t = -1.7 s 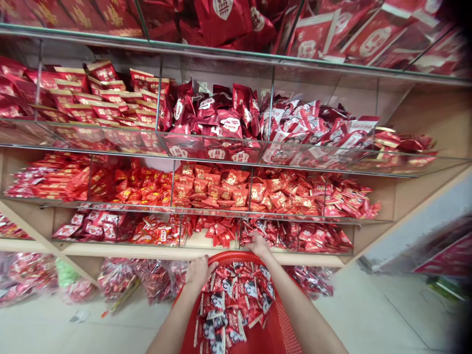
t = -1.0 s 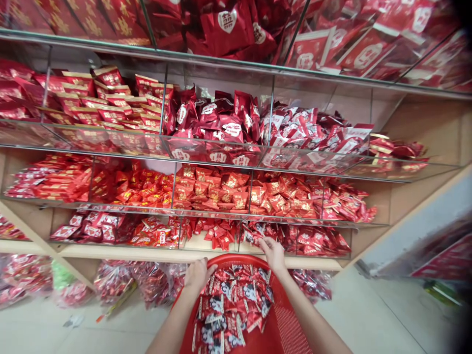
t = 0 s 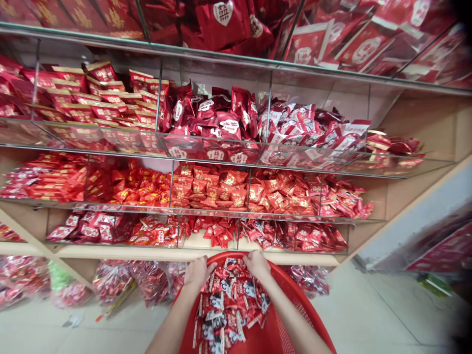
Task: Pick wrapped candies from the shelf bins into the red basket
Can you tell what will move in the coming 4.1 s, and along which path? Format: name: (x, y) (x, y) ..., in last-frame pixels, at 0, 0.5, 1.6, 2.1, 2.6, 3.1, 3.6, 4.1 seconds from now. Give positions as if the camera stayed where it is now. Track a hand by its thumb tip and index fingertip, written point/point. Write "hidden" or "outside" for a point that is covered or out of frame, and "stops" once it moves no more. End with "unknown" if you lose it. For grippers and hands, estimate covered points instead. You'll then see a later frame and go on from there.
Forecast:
small bunch of red and white candies: hidden hidden (269, 244) (270, 240) (260, 256) (256, 279) hidden hidden
right hand: (244, 256)/(248, 265) (234, 267)/(231, 262) (272, 242)/(274, 234) (274, 237)/(274, 242) (274, 248)/(273, 255) (255, 275)/(259, 281) (251, 276)/(255, 280) (250, 270)/(256, 283)

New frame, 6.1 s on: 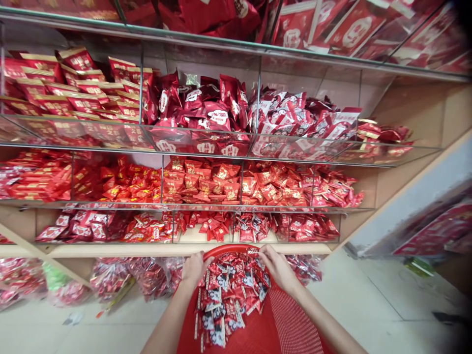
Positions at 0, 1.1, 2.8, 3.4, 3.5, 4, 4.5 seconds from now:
red plastic basket: (247, 309) (248, 306) (250, 311) (254, 314) (254, 315) (254, 313) (253, 310)
red candy packet with cream edge: hidden hidden (276, 234) (278, 314) (279, 313) (275, 295) (265, 279)
right hand: (261, 254)/(260, 257) (259, 255)/(257, 260) (282, 231)/(282, 226) (279, 301)/(274, 301) (281, 301)/(275, 302) (276, 282)/(279, 281) (269, 269)/(271, 269)

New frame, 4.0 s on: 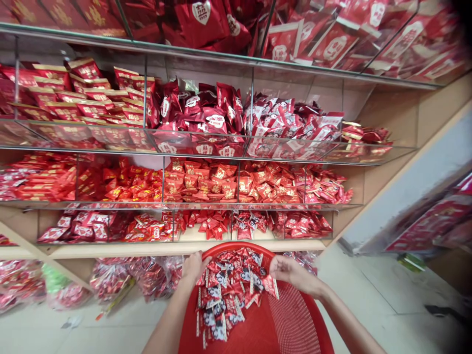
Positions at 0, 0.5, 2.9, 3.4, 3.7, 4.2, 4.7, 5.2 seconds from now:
red plastic basket: (252, 307) (251, 304) (247, 307) (250, 311) (250, 309) (250, 286) (251, 276) (251, 280)
red candy packet with cream edge: (271, 286) (262, 273) hidden hidden hidden hidden hidden hidden
left hand: (210, 255)/(202, 257) (209, 256)/(202, 257) (201, 261)/(197, 263) (182, 297)/(175, 293) (176, 329)/(169, 335) (212, 249)/(210, 254) stops
right hand: (272, 274)/(274, 274) (265, 263)/(267, 264) (307, 302)/(304, 291) (284, 270)/(281, 266) (272, 259)/(269, 253) (269, 257)/(267, 252) (305, 218)/(302, 212) (298, 184)/(312, 177)

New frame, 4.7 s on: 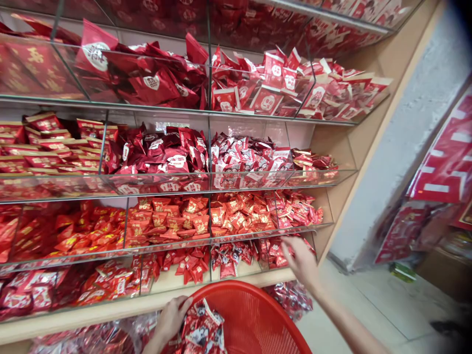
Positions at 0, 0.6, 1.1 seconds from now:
right hand: (283, 248)/(279, 241) (272, 211)/(285, 202) (275, 211)/(281, 201)

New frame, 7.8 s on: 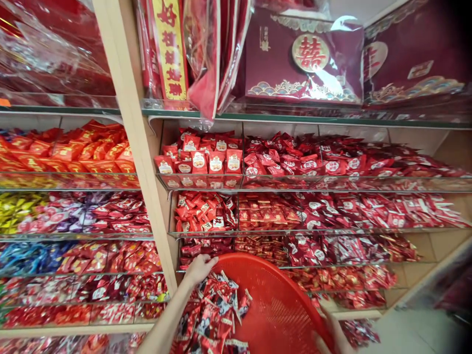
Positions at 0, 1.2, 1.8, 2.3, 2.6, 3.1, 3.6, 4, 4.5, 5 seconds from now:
red plastic basket: (251, 315) (271, 324) (269, 305) (267, 281) (263, 278) (262, 278) (263, 281) (264, 283) (267, 289) (278, 318)
left hand: (217, 257)/(212, 268) (238, 258)/(231, 265) (236, 259)/(229, 269) (234, 258)/(226, 267) stops
right hand: (314, 321)/(316, 296) (273, 312)/(268, 316) (262, 310)/(255, 307) (304, 177)/(296, 179) (274, 158)/(274, 144) (265, 156)/(266, 144) (269, 158)/(263, 145) (255, 165)/(261, 145) (257, 170)/(252, 159) (260, 170)/(254, 166)

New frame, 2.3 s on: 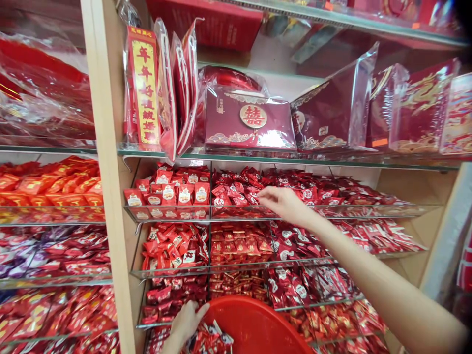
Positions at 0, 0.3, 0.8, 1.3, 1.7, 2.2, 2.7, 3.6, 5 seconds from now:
red plastic basket: (245, 332) (240, 328) (239, 328) (240, 332) (241, 336) (244, 343) outside stops
red candy packet with white emblem: hidden hidden hidden hidden hidden hidden hidden (235, 191) outside
right hand: (259, 209)/(256, 210) (237, 191)/(239, 179) (231, 189)/(233, 179) (233, 191)/(229, 180) (220, 198)/(227, 179) (222, 202)/(219, 191) (225, 202)/(221, 198) (243, 194)/(235, 190) (248, 337)/(240, 342)

